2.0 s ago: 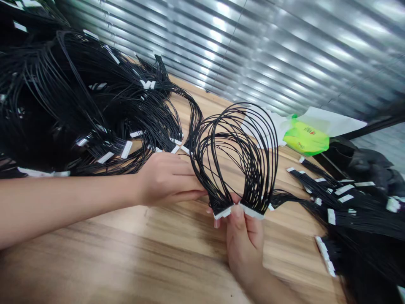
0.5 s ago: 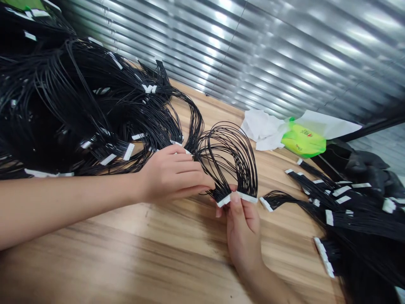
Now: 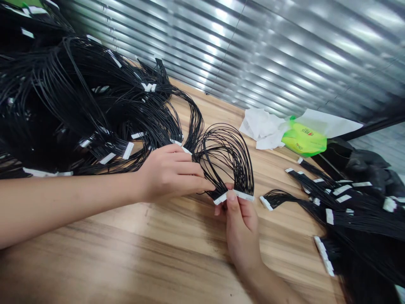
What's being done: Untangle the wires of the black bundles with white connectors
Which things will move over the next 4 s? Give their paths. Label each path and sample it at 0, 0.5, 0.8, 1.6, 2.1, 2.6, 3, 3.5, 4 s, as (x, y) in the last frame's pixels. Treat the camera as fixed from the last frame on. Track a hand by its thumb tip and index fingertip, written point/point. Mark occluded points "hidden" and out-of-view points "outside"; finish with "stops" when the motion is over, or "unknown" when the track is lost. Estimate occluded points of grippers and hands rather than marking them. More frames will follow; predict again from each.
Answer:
left hand: (207, 185)/(211, 186) (208, 186)/(207, 185) (208, 185)/(206, 187) (206, 185)/(206, 187) (210, 196)/(190, 191) (204, 251)/(193, 234) (205, 225)/(200, 218) (205, 170)/(202, 170) (195, 157)/(192, 147)
right hand: (231, 191)/(219, 189) (225, 191)/(215, 191) (225, 192)/(214, 193) (223, 191)/(214, 192) (231, 188)/(221, 190) (238, 187)/(231, 187) (238, 188)/(231, 186) (239, 189)/(230, 188) (241, 189)/(232, 188)

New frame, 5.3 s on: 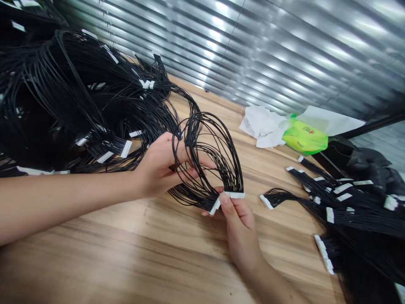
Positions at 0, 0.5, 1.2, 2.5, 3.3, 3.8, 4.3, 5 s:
looped black wire bundle with two white connectors: (209, 165) (207, 169) (192, 176) (200, 176) (224, 166) stops
left hand: (203, 168)/(208, 163) (201, 169)/(207, 172) (207, 171)/(213, 168) (208, 167)/(213, 170) (209, 188)/(209, 184) (210, 201)/(212, 189) (207, 187)/(215, 185) (208, 185)/(209, 185)
right hand: (222, 194)/(209, 195) (221, 193)/(212, 201) (212, 198)/(199, 201) (223, 196)/(213, 195) (232, 191)/(221, 190) stops

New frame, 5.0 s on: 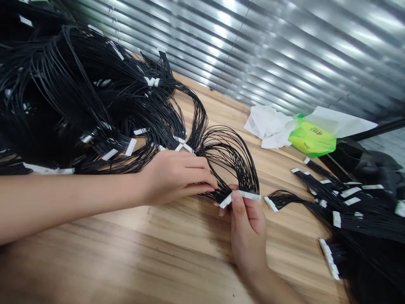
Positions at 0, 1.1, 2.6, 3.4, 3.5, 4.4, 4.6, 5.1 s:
looped black wire bundle with two white connectors: (228, 167) (230, 163) (236, 160) (238, 160) (240, 159) (227, 164) (224, 165) (221, 167)
left hand: (213, 185)/(213, 185) (211, 225)/(196, 216) (208, 201)/(207, 182) (208, 211)/(204, 188) (208, 211)/(205, 187) (209, 188)/(223, 188) (212, 188)/(217, 188) (213, 188)/(211, 183)
right hand: (235, 192)/(225, 193) (245, 187)/(236, 187) (242, 190)/(232, 187) (246, 193)/(236, 190) (247, 192)/(236, 189) (237, 191)/(225, 190) (230, 191)/(219, 190) (226, 192)/(215, 192)

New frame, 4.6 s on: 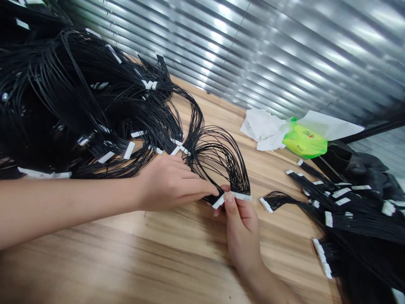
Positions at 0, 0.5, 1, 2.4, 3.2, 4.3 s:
looped black wire bundle with two white connectors: (221, 167) (217, 169) (230, 164) (228, 160) (229, 162) (222, 166)
left hand: (209, 190)/(214, 190) (210, 190)/(208, 186) (208, 235)/(181, 207) (199, 251)/(189, 238) (208, 191)/(216, 189) (203, 185)/(220, 188)
right hand: (226, 193)/(216, 192) (222, 194)/(212, 195) (241, 189)/(232, 189) (240, 191)/(229, 191) (238, 194)/(226, 192) (231, 192)/(219, 191)

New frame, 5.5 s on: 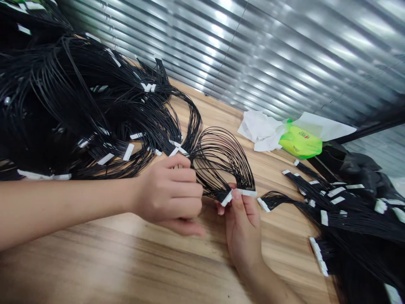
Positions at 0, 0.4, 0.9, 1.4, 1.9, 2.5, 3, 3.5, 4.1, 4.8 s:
looped black wire bundle with two white connectors: (222, 166) (218, 165) (228, 165) (220, 166) (221, 166) (224, 163) (218, 167) (211, 170) (228, 165) (219, 167)
left hand: (206, 232)/(187, 212) (191, 259)/(205, 268) (205, 175)/(207, 174) (197, 161)/(200, 160) (197, 160)/(187, 163) (196, 158)/(192, 159) (202, 174)/(197, 174) (201, 181)/(203, 180) (203, 176)/(201, 178) (201, 186)/(219, 191)
right hand: (235, 190)/(224, 189) (235, 191)/(224, 189) (239, 191)/(228, 188) (236, 190)/(225, 187) (239, 191)/(225, 187) (247, 190)/(227, 183) (241, 192)/(219, 184) (227, 196)/(209, 192) (241, 188)/(228, 185) (229, 191)/(217, 190)

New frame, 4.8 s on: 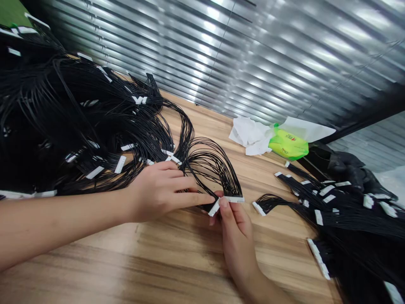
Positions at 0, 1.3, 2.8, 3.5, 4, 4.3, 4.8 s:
left hand: (194, 195)/(213, 198) (190, 287)/(184, 266) (199, 179)/(186, 180) (195, 186)/(207, 184) (199, 190)/(208, 176) (200, 201)/(198, 198) (198, 192)/(201, 193)
right hand: (223, 198)/(211, 197) (227, 195)/(216, 193) (233, 193)/(222, 191) (221, 199)/(209, 199) (234, 194)/(223, 193) (227, 196)/(217, 196) (218, 199)/(206, 200)

